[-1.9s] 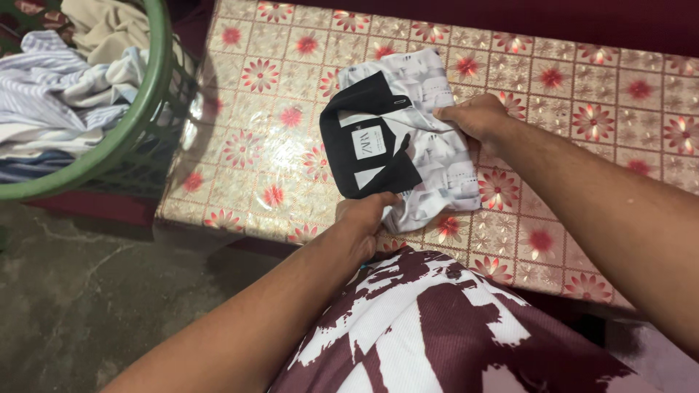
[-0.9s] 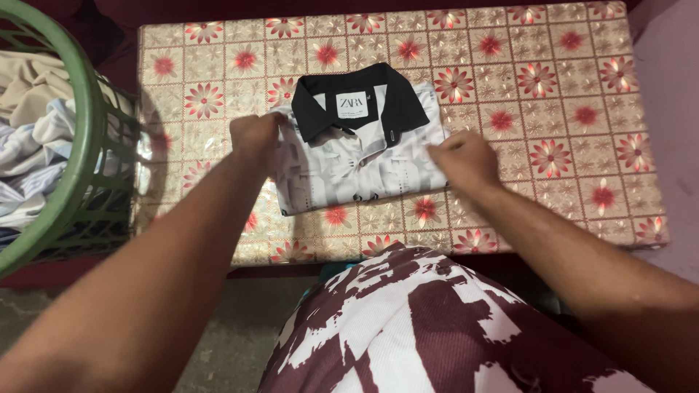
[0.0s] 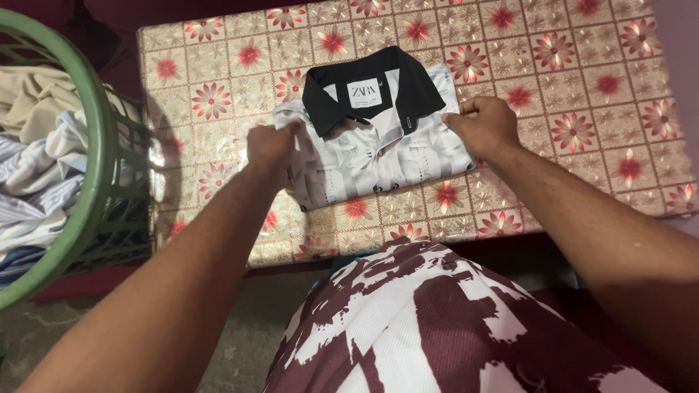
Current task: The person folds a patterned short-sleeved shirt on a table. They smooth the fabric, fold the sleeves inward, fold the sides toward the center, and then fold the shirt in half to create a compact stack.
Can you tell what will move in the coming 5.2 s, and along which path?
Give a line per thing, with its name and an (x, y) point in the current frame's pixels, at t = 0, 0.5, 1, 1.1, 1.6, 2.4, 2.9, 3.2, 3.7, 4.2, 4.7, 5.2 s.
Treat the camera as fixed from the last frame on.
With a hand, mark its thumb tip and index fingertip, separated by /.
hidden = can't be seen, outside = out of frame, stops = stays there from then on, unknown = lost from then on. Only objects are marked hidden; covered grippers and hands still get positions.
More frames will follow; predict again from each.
left hand: (299, 125)/(296, 139) (306, 144)/(290, 151) (287, 108)/(281, 108) (285, 97)/(278, 96) (307, 98)/(299, 106) (302, 98)/(294, 110) (295, 100)/(266, 95) (355, 125)/(356, 134) (362, 134)/(364, 127) (356, 126)/(351, 122) (363, 133)/(357, 113) (362, 140)/(345, 112)
right hand: (448, 121)/(456, 123) (455, 137)/(468, 137) (455, 112)/(459, 119) (467, 97)/(468, 102) (454, 95)/(451, 99) (451, 89)/(454, 97) (463, 86)/(477, 81) (427, 124)/(430, 137) (389, 132)/(381, 119) (386, 138)/(381, 127) (383, 144)/(380, 124) (381, 153)/(370, 124)

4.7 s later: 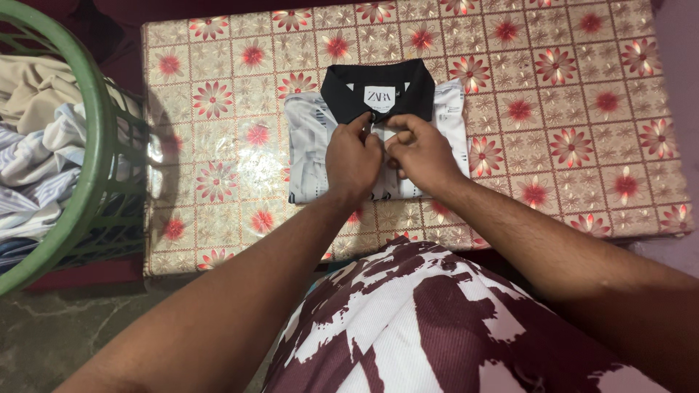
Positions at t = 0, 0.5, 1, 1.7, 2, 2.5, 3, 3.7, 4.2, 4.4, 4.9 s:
white patterned shirt with black collar: (378, 135) (377, 139) (377, 134) (371, 137) (375, 136) (382, 133) (393, 131) (394, 130) (395, 127) (396, 126) (390, 129)
left hand: (372, 135)/(365, 113) (370, 141)/(354, 112) (377, 172)/(362, 132) (339, 166)/(304, 130) (320, 160)/(285, 136) (456, 151)/(432, 126) (469, 131)/(440, 129) (465, 137)/(441, 125) (468, 129)/(447, 113) (470, 128)/(448, 111) (459, 122)/(451, 107)
right hand: (391, 146)/(389, 126) (388, 156)/(379, 125) (387, 176)/(391, 139) (470, 161)/(469, 150) (440, 169)/(452, 151) (455, 158)/(469, 142) (466, 155)/(459, 146) (469, 144)/(472, 118) (462, 125)/(457, 118) (454, 126)/(445, 113) (481, 121)/(466, 117)

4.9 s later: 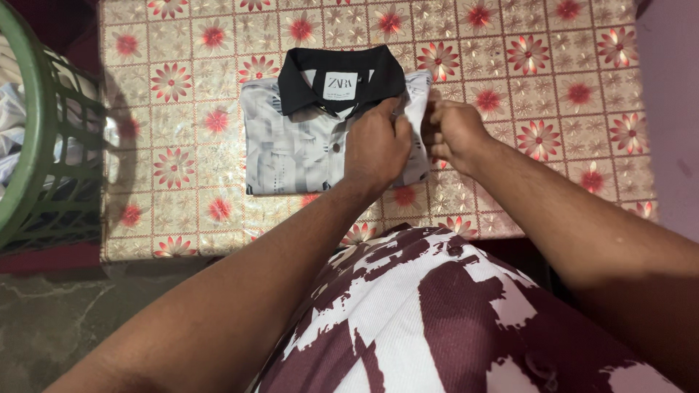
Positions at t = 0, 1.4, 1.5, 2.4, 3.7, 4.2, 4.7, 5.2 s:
left hand: (404, 120)/(398, 102) (367, 193)/(371, 155) (352, 190)/(352, 161) (293, 129)/(249, 81) (260, 202)/(257, 203) (261, 181)/(257, 184) (259, 176)/(257, 177) (263, 200)/(253, 194)
right hand: (436, 117)/(421, 111) (382, 165)/(406, 133) (381, 163)/(422, 133) (377, 149)/(423, 160) (425, 170)/(433, 168) (420, 164)/(426, 167) (415, 158)/(422, 159) (440, 174)/(435, 164)

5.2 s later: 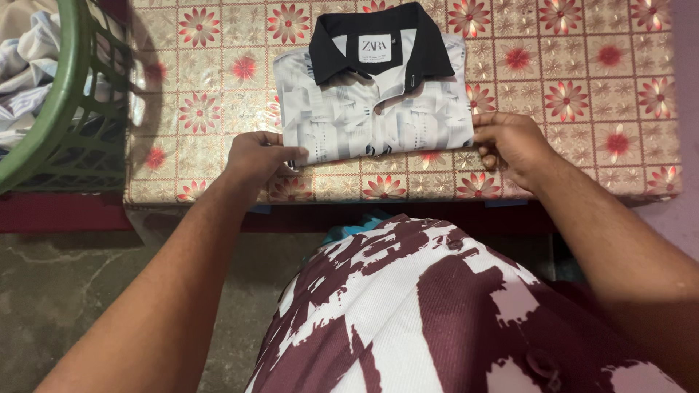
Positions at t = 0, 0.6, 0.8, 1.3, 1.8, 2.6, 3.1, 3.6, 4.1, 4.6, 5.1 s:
white patterned shirt with black collar: (374, 91) (372, 93) (374, 95) (371, 103) (370, 106) (372, 106) (374, 108) (373, 107) (375, 104) (378, 108) (375, 110)
left hand: (301, 155)/(290, 150) (293, 150)/(290, 155) (291, 149)/(286, 152) (364, 155)/(346, 109) (368, 124)/(357, 89) (370, 108)/(367, 95) (364, 133)/(369, 90) (369, 137)/(367, 86) (369, 126)/(372, 78) (396, 128)/(389, 75) (373, 107)/(354, 55)
right hand: (476, 136)/(471, 128) (469, 124)/(469, 131) (459, 131)/(465, 136) (409, 148)/(440, 103) (388, 119)/(390, 86) (386, 123)/(373, 96) (386, 138)/(376, 101) (372, 136)/(395, 73) (376, 136)/(399, 65) (383, 153)/(401, 69) (405, 114)/(433, 57)

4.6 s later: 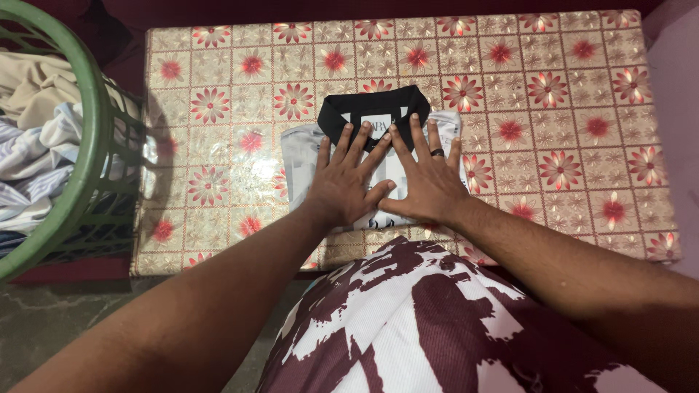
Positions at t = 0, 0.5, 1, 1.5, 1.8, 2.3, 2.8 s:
white patterned shirt with black collar: (375, 165) (372, 168) (372, 174) (372, 174) (372, 174) (375, 177) (397, 188)
left hand: (392, 184)/(384, 135) (370, 165)/(352, 121) (317, 160)/(281, 176) (317, 174)/(306, 186) (319, 176)/(301, 188) (303, 170)/(287, 163) (256, 180)/(253, 164)
right hand: (380, 204)/(395, 129) (400, 170)/(424, 120) (428, 137)/(449, 170) (420, 155)/(439, 170) (418, 159)/(440, 169) (422, 149)/(467, 116) (335, 165)/(343, 140)

